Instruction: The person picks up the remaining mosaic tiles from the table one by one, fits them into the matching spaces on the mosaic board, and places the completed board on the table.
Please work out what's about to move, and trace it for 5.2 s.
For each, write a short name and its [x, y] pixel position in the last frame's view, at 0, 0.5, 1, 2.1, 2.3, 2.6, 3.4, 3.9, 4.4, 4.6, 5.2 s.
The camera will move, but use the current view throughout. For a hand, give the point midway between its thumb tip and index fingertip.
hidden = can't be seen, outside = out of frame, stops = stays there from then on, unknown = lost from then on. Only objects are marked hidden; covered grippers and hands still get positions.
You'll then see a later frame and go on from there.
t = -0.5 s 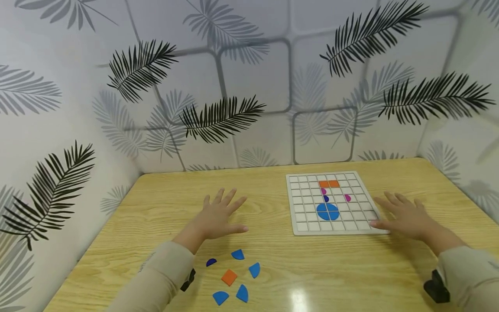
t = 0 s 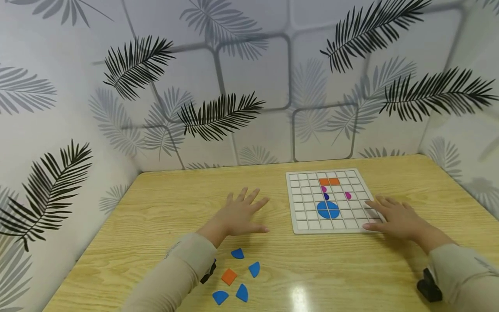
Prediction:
white grid mosaic board: [333, 200] [333, 200] [333, 200] [331, 201] [328, 203] [324, 206] [309, 212] [302, 216] stops
right hand: [357, 209] [353, 213] [351, 213] [350, 215] [348, 216] [344, 219] [336, 226] [333, 231] stops

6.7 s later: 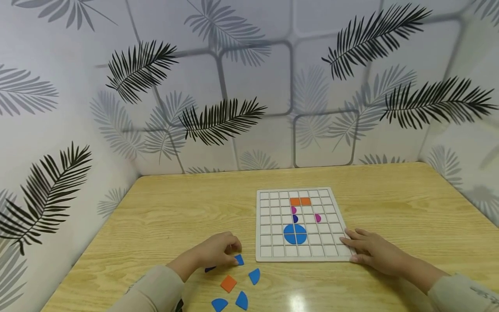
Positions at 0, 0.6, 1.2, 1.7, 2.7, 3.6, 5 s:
blue quarter-circle tile: [239, 260] [239, 260] [239, 260] [252, 252] [298, 236] [327, 236] [328, 238]
left hand: [242, 249] [241, 251] [241, 248] [253, 242] [297, 227] [321, 228] [322, 230]

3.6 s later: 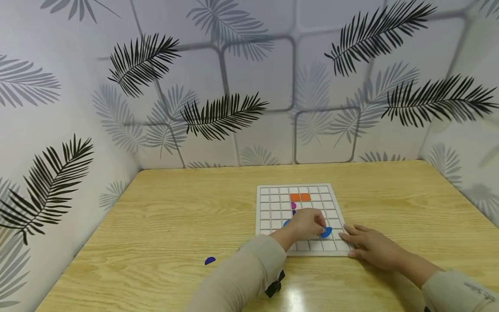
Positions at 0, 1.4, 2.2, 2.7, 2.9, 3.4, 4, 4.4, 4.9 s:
left hand: [320, 224] [321, 226] [314, 219] [304, 221] [297, 225] [278, 238] [249, 261] [228, 281] [224, 285]

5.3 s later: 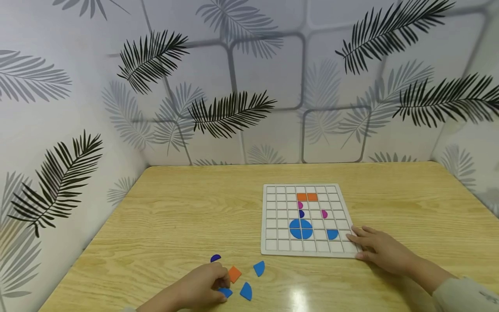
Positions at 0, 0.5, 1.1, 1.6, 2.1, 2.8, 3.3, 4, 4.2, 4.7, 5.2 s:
blue quarter-circle tile: [225, 293] [225, 293] [227, 287] [242, 278] [262, 258] [289, 250] [308, 235] [321, 233] stops
left hand: [232, 284] [230, 284] [234, 275] [248, 268] [267, 251] [287, 236] [304, 225] [316, 224] stops

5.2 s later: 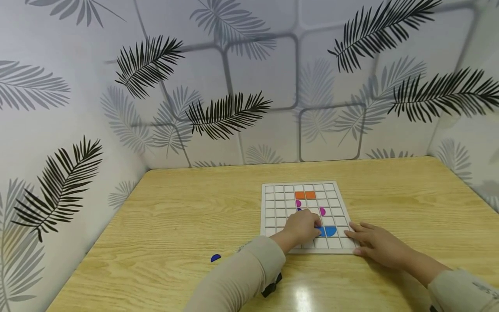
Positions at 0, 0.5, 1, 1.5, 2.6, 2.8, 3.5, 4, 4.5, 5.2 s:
blue quarter-circle tile: [247, 292] [247, 292] [247, 292] [247, 292] [247, 292] [247, 292] [246, 289] [247, 289] [247, 289] [257, 273]
left hand: [316, 224] [315, 224] [312, 219] [300, 221] [272, 253] [264, 260] [251, 273] [249, 278] [249, 280] [260, 261]

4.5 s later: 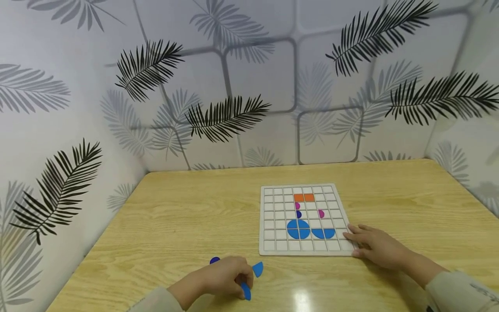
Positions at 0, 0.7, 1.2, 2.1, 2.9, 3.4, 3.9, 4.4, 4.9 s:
blue quarter-circle tile: [246, 291] [257, 274] [276, 257] [301, 228] [313, 223] stops
left hand: [249, 282] [259, 263] [278, 248] [301, 221] [313, 213] [314, 214] [314, 216] [315, 216] [312, 212]

